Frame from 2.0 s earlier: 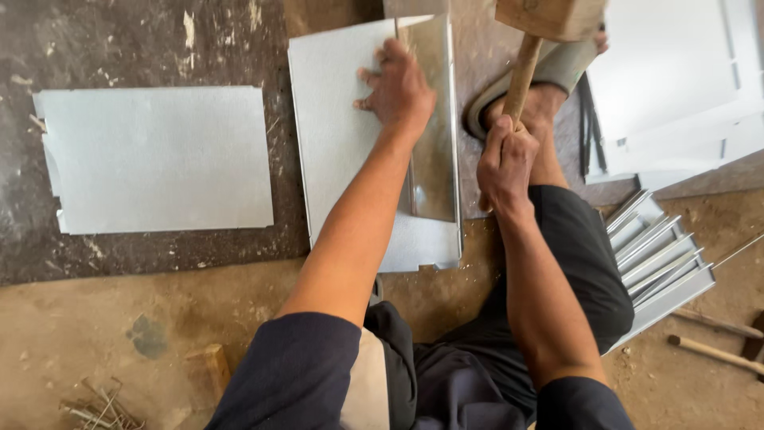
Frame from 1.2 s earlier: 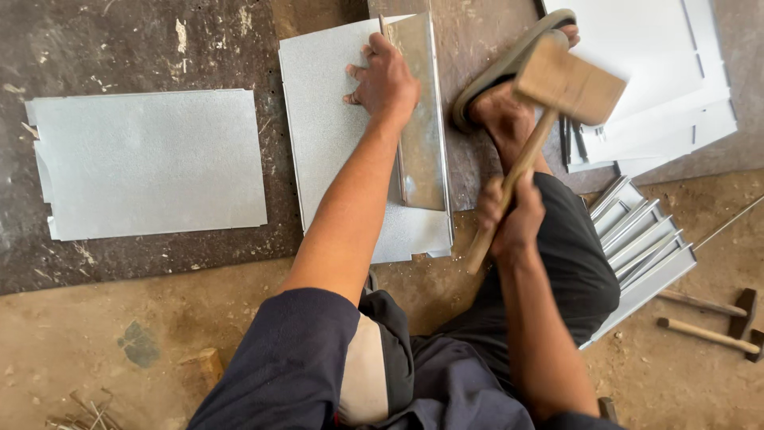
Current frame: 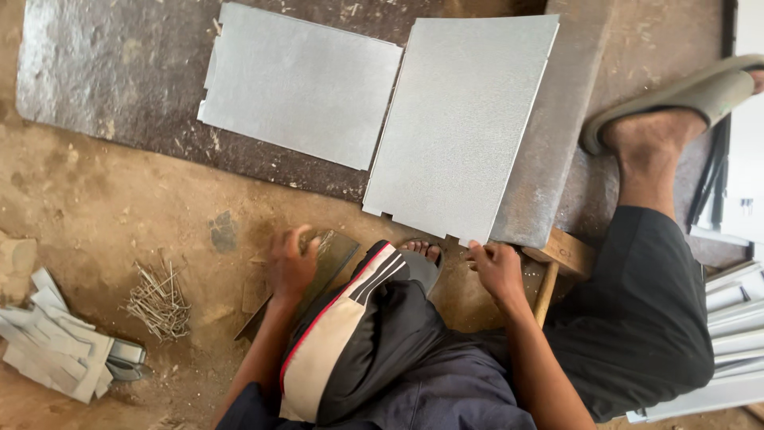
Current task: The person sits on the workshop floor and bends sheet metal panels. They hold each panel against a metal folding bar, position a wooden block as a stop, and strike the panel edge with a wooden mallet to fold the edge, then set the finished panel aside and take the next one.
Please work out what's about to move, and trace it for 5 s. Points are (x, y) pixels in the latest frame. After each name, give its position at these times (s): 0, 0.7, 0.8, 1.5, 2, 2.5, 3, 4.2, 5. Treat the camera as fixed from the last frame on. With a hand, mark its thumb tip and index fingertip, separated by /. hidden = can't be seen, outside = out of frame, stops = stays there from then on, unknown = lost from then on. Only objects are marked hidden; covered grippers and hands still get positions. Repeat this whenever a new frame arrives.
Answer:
metal folding bar: (308, 284) (315, 271) (315, 271) (315, 271) (315, 271) (315, 271) hidden hidden (371, 185)
notched sheet metal panel: (462, 129) (363, 88) (342, 78) (310, 91) (324, 101) (316, 84) stops
notched sheet metal panel: outside outside outside outside outside outside outside (502, 113) (496, 123)
left hand: (318, 245)/(307, 232) (296, 151)/(298, 129) (246, 109)/(247, 103) (219, 49)/(165, 30) (358, 161)/(339, 123) (437, 253)/(446, 238) (438, 228)/(449, 216) (365, 195)/(355, 165) (358, 142)/(351, 141)
right hand: (472, 243)/(475, 261) (494, 268)/(485, 274) (510, 268)/(502, 276) (530, 290)/(522, 299) outside/(749, 302) outside outside (559, 201)/(573, 178) (550, 198)/(544, 192)

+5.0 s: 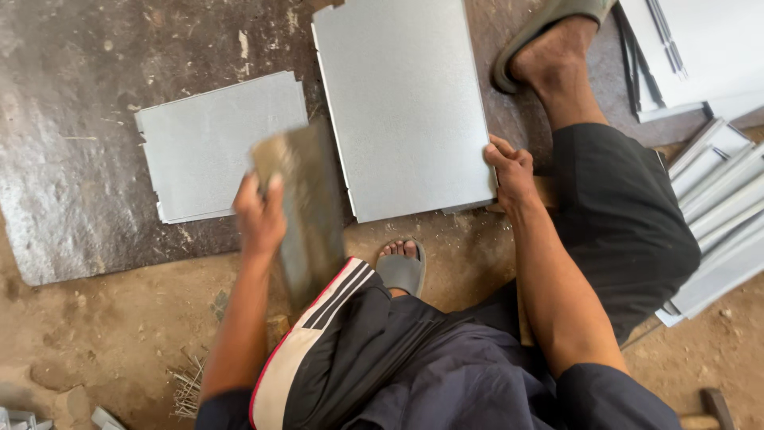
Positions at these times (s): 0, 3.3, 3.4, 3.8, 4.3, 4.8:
wooden mallet: (540, 196) (530, 225) (510, 208) (576, 185) (521, 107) (512, 48)
metal folding bar: (304, 215) hidden (461, 129) (458, 117) (454, 95) (454, 96)
notched sheet metal panel: (403, 105) hidden (390, 119) (391, 112) (391, 97) (395, 92)
right hand: (485, 148)/(479, 145) (510, 273)/(506, 293) (502, 269)/(503, 288) (550, 251)/(525, 273) (536, 165)/(523, 197) (526, 102)/(518, 135)

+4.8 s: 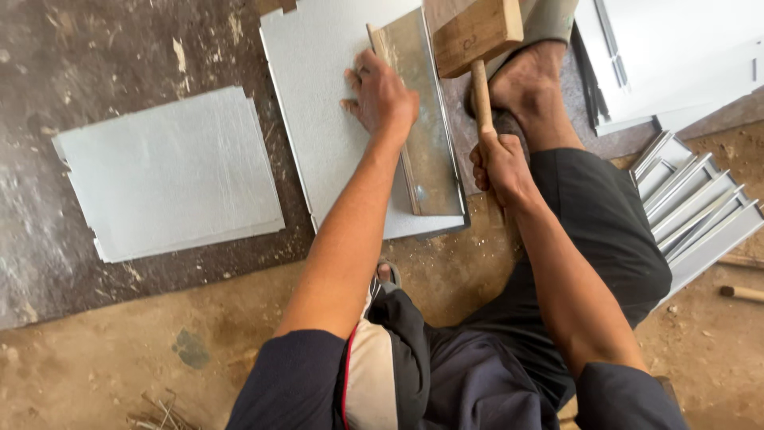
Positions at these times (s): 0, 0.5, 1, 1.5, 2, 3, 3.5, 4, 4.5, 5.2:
wooden mallet: (479, 72) (480, 33) (460, 32) (475, 69) (503, 117) (526, 190) (494, 200) (496, 181) (496, 168) (482, 140)
metal folding bar: (420, 115) (413, 110) (403, 115) (396, 123) (404, 132) hidden hidden hidden (401, 141) (402, 86)
right hand: (493, 124)/(486, 157) (485, 92)/(479, 125) (474, 97)/(474, 129) (480, 136)/(482, 168) (493, 178)/(488, 207) (511, 248)/(498, 275) (495, 258)/(496, 282) (509, 234)/(503, 262) (471, 229)/(484, 256) (454, 207)/(480, 226)

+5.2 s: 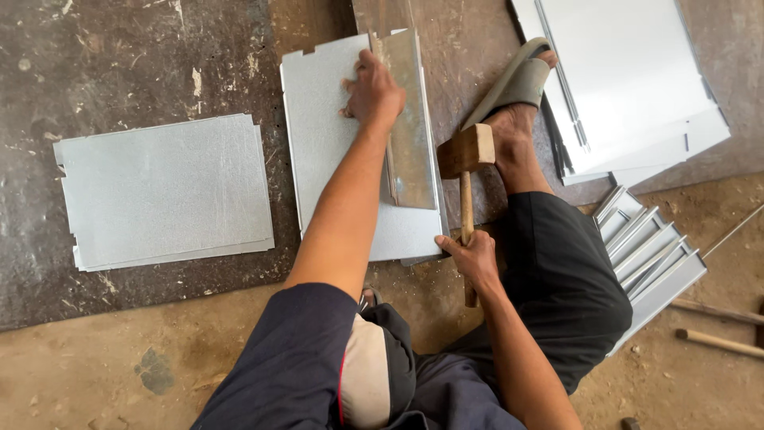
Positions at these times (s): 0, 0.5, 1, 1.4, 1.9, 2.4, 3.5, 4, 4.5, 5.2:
wooden mallet: (466, 179) (488, 98) (476, 87) (455, 83) (455, 69) (485, 242) (474, 239) stops
metal folding bar: (407, 119) (419, 137) (411, 117) (416, 113) (409, 121) (349, 158) outside stops
notched sheet metal panel: (362, 149) (365, 175) (366, 172) (367, 171) (365, 171) (374, 170) (346, 161) (341, 148) (365, 130) (360, 140)
left hand: (390, 89)/(366, 62) (392, 120)/(367, 94) (396, 116)/(370, 89) (398, 120)/(368, 90) (396, 114)/(368, 88) (368, 105)/(344, 82) (321, 259)/(298, 236) (286, 205)/(206, 175) (243, 186)/(234, 182) (297, 169)/(269, 148)
right hand: (437, 240)/(461, 259) (478, 155)/(466, 184) (464, 135)/(458, 163) (455, 135)/(451, 168) (464, 117)/(463, 149) (478, 291)/(480, 321) (390, 271)/(408, 261) (424, 199)/(427, 184) (508, 176)/(518, 147) (443, 196)/(439, 170)

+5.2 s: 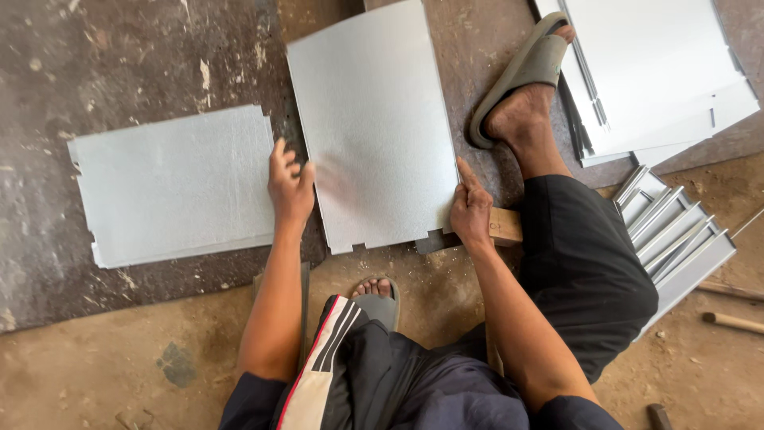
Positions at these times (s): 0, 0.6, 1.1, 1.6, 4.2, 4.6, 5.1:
wooden mallet: (501, 233) (501, 233) (501, 233) (501, 233) (492, 242) (501, 228) (479, 159)
metal folding bar: (292, 305) (278, 309) (249, 313) (401, 154) (427, 169) (420, 139) (418, 145)
notched sheet metal panel: (375, 131) (370, 129) (372, 131) (375, 140) (366, 154) (363, 133) (360, 140)
left hand: (311, 164)/(282, 143) (266, 318)/(262, 313) (243, 315)/(228, 314) (383, 153)/(365, 119) (439, 168)/(446, 138) (404, 112)/(380, 74) (407, 118)/(385, 90)
right hand: (463, 187)/(458, 160) (454, 189)/(450, 179) (455, 190)/(451, 191) (460, 192)/(456, 201) (487, 296)/(486, 318) (509, 281)/(492, 307) (495, 209)/(484, 236)

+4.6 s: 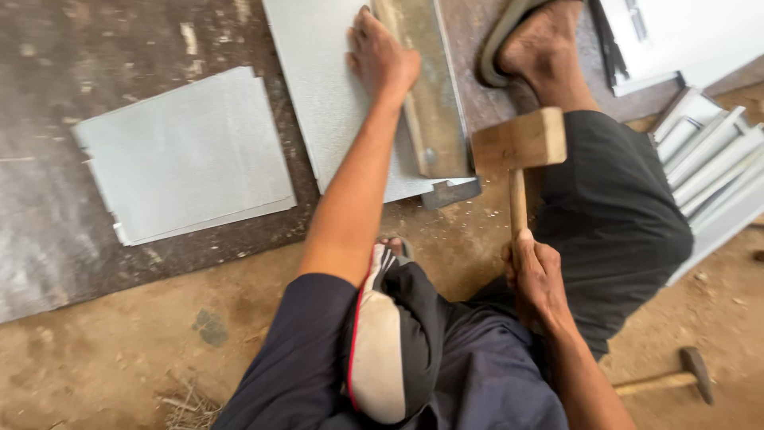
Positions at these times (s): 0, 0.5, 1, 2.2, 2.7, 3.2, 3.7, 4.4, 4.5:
wooden mallet: (517, 173) (489, 92) (477, 27) outside outside (458, 3) (477, 26) (481, 48) (488, 52)
left hand: (402, 50)/(371, 7) (405, 58)/(377, 26) (402, 58)/(373, 26) (408, 58)/(371, 21) (403, 39)/(364, 6) (411, 58)/(366, 24) (411, 74)/(379, 39) (411, 80)/(375, 40) (414, 81)/(376, 42)
right hand: (525, 229)/(507, 257) (508, 152)/(496, 183) (497, 78)/(490, 117) (487, 55)/(488, 78) (479, 58)/(489, 82) (467, 57)/(476, 89) (490, 100)/(490, 131) (487, 125)/(485, 133) (494, 126)/(494, 152)

